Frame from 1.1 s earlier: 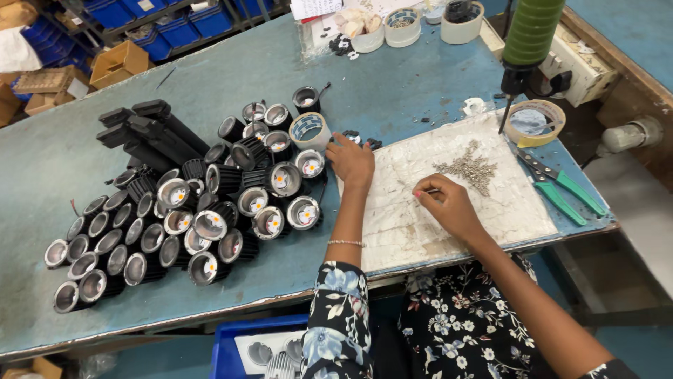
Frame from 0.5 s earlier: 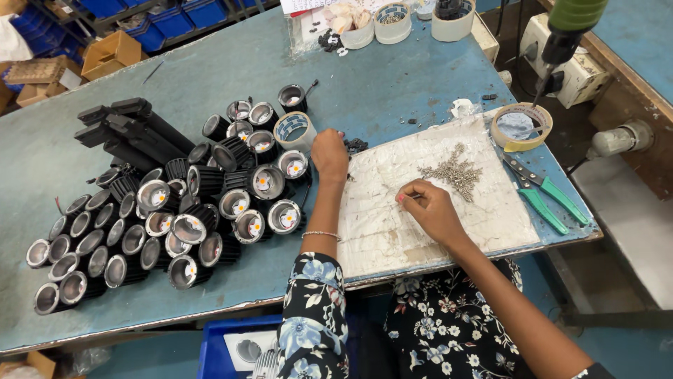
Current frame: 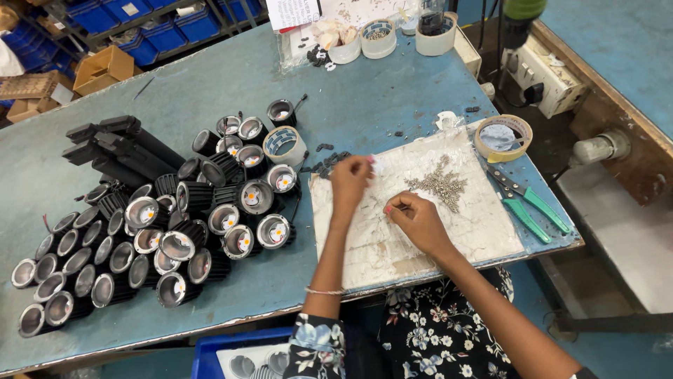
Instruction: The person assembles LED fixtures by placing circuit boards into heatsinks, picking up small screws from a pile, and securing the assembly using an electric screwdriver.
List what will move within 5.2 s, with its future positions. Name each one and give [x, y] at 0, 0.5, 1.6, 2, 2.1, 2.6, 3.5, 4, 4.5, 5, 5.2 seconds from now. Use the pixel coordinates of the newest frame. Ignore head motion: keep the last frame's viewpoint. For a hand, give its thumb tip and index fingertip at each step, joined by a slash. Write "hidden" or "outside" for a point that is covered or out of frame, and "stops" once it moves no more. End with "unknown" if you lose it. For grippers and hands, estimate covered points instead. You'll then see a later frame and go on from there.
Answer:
small white plastic LED holder: [380, 165] [413, 170] stops
small white plastic LED holder: [329, 66] [329, 66] [329, 66] [329, 66] [329, 69] [330, 74] [405, 171] [390, 174] stops
left hand: [365, 156]/[369, 160] [371, 171]/[369, 164] [371, 219]/[376, 214] [381, 226]/[385, 224] [379, 225]/[383, 223] [368, 219]/[371, 219] [359, 222]/[364, 220] [362, 221]/[359, 239] [360, 211]/[355, 233] [377, 216]/[383, 225] [386, 220]/[393, 227]
right hand: [388, 210]/[387, 212] [389, 210]/[388, 211] [335, 85]/[340, 75] [331, 73]/[340, 68] [336, 72]/[340, 67] [329, 77]/[334, 72] [389, 185]/[391, 174] [437, 322]/[432, 325] [393, 245]/[394, 248] [393, 246]/[391, 230] [390, 251]/[398, 242]

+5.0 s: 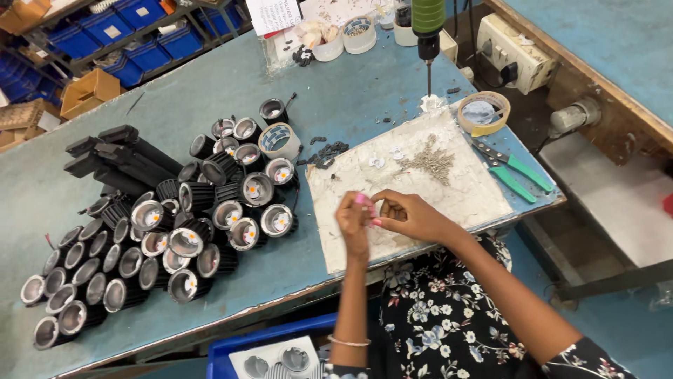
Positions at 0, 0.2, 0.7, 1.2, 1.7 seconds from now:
left hand: [361, 197]/[368, 205] [369, 198]/[376, 205] [365, 202]/[375, 206] [373, 208]/[388, 205] [380, 212]/[400, 206]
right hand: [377, 222]/[376, 209] [376, 228]/[384, 221] [373, 223]/[387, 236] [374, 237]/[391, 233] [385, 228]/[387, 227]

